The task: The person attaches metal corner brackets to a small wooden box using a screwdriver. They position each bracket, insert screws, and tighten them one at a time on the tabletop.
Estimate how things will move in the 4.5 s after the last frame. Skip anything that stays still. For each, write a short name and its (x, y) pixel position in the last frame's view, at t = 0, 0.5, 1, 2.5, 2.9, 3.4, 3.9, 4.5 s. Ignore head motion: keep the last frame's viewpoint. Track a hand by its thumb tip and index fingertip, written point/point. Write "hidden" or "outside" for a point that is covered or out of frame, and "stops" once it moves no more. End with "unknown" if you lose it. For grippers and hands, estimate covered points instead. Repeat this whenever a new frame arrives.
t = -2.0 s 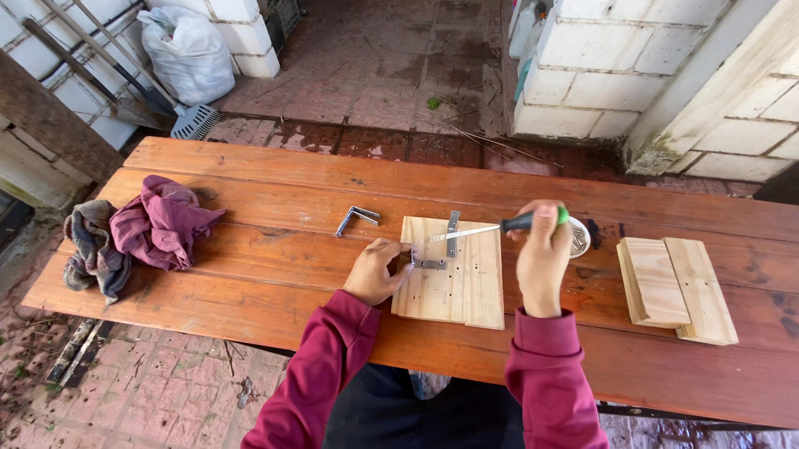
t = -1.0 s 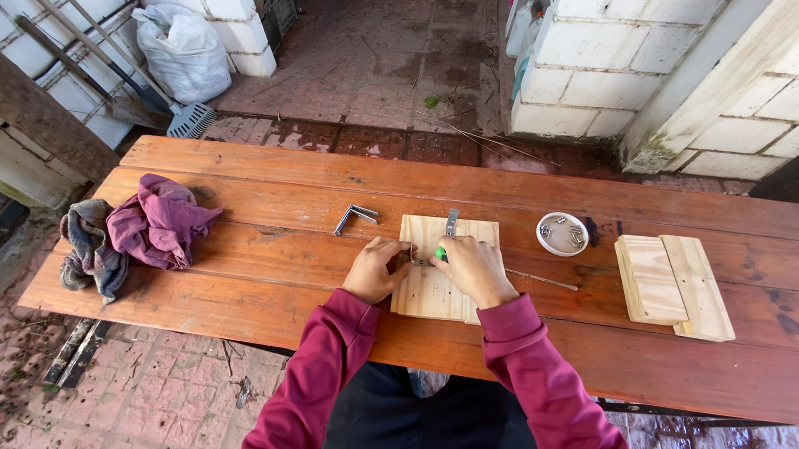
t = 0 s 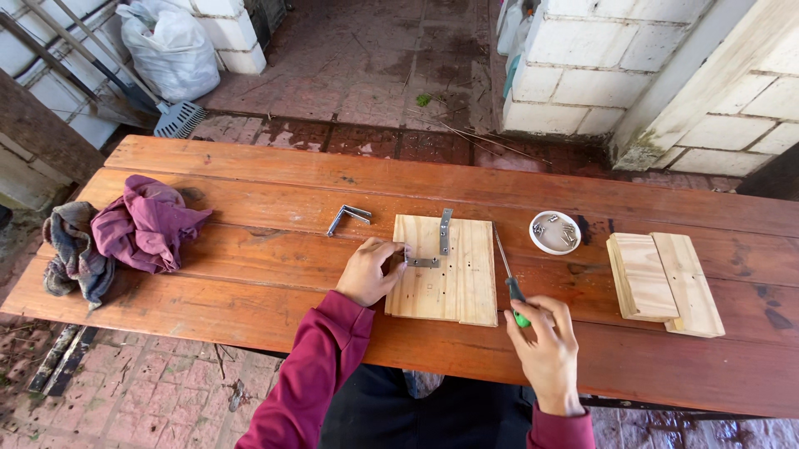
screwdriver with green and black handle: (512, 283) (525, 272) stops
right hand: (509, 315)/(513, 303) (483, 287)/(485, 285) (429, 256)/(438, 259) (434, 261)/(432, 259) (433, 260)/(427, 256) (450, 264)/(448, 262) (489, 275)/(485, 268) (562, 233)/(564, 232)

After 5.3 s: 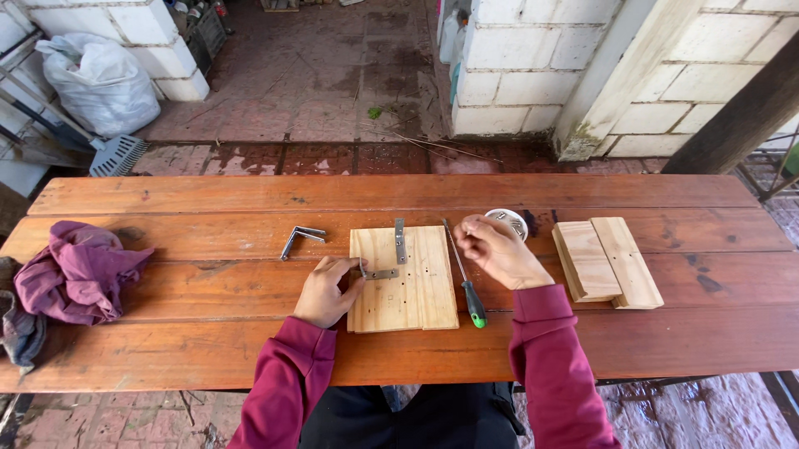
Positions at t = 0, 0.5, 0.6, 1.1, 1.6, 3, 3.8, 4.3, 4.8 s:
screwdriver with green and black handle: (466, 281) (466, 281) (466, 281) (466, 281) (466, 281) (466, 281) (466, 281) (446, 244) (360, 215)
right hand: (469, 225)/(459, 226) (401, 257)/(398, 259) (394, 261)/(392, 258) (391, 268)/(385, 265) (395, 268)/(390, 269) (390, 273)/(388, 269) (429, 264)/(430, 249) (494, 255)/(508, 245) (466, 167)/(437, 172)

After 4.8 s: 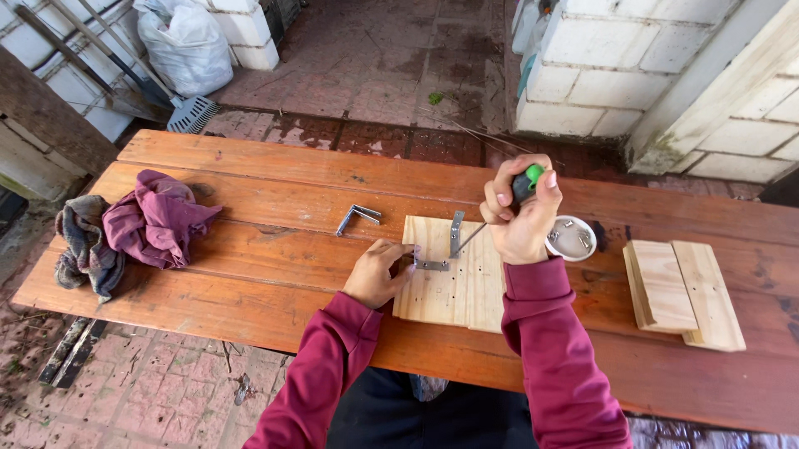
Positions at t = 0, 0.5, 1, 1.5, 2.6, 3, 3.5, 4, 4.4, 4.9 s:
screwdriver with green and black handle: (497, 215) (480, 212) (475, 211) (466, 215) (481, 221) (475, 221) stops
left hand: (410, 267)/(413, 249) (411, 269)/(414, 249) (411, 269)/(414, 249) (428, 254)/(434, 237) (448, 255)/(453, 246) stops
right hand: (555, 168)/(519, 170) (527, 176)/(494, 177) (508, 178)/(484, 166) (468, 201)/(472, 152) (450, 223)/(449, 202) (461, 222)/(438, 192) (450, 231)/(452, 211) (442, 233)/(465, 211) (466, 209)/(441, 183) (444, 226)/(462, 199)

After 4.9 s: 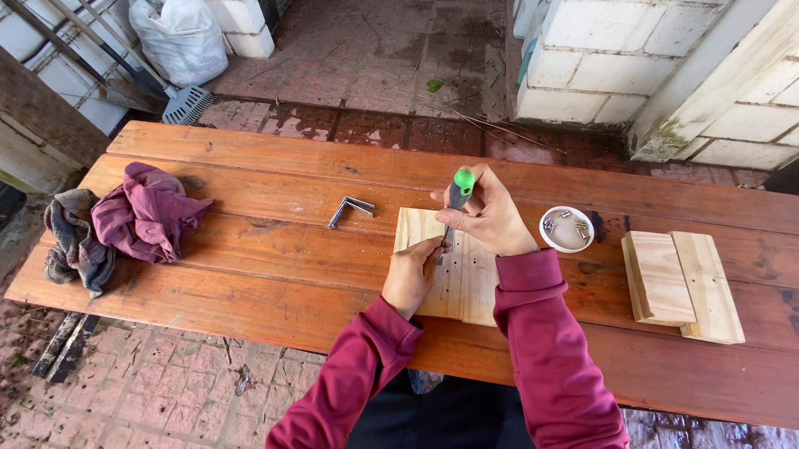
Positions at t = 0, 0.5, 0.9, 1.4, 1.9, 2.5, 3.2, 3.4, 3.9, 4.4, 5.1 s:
screwdriver with green and black handle: (452, 215) (459, 211) (453, 205) (454, 211) (455, 218) (448, 222) (470, 218) (473, 218) (462, 218) (437, 236) (455, 213)
left hand: (441, 247)/(448, 244) (446, 247)/(449, 245) (443, 247)/(446, 245) (443, 250)/(445, 248) (445, 252)/(446, 251) (441, 257)/(440, 249) (437, 258)/(443, 247) (439, 262)/(443, 242) (440, 259)/(440, 246) (440, 258)/(434, 253) (445, 253)/(442, 247)
right hand: (435, 219)/(454, 191) (436, 202)/(453, 198) (445, 152)/(433, 172) (435, 155)/(415, 175) (453, 174)/(438, 196) (457, 163)/(440, 188) (495, 159)/(477, 189) (502, 159)/(482, 187) (473, 163)/(463, 194) (434, 161)/(427, 195) (457, 159)/(443, 160)

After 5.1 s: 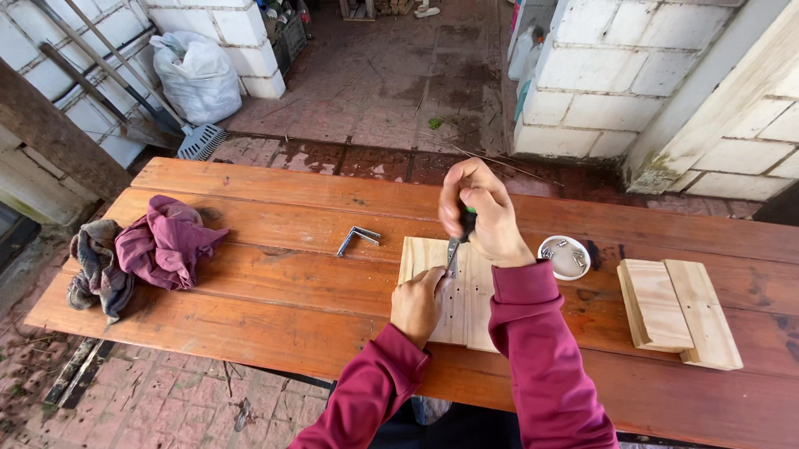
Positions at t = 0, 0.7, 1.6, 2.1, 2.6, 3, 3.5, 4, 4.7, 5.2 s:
right hand: (459, 193)/(447, 194) (463, 201)/(463, 218) (433, 203)/(438, 233) (451, 191)/(447, 221) (447, 189)/(439, 214) (449, 191)/(424, 204) (454, 174)/(433, 210) (478, 187)/(456, 208) (477, 194)/(466, 215) (486, 189)/(453, 214)

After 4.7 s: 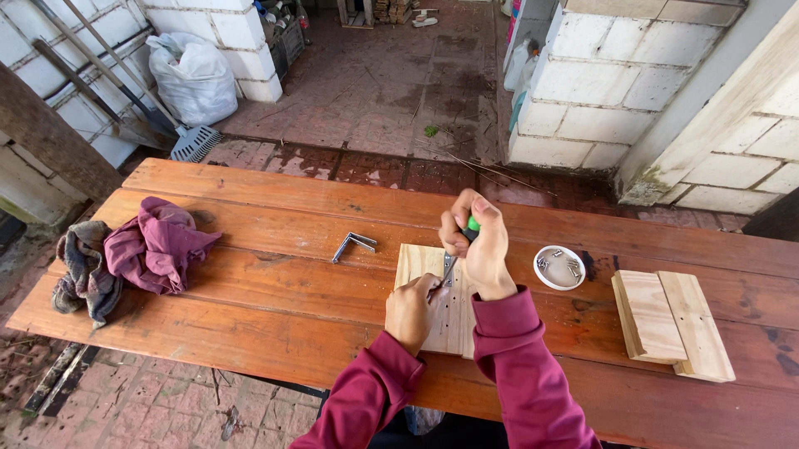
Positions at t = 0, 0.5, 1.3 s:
right hand: (474, 201)/(463, 221) (483, 195)/(450, 220) (495, 219)/(452, 215)

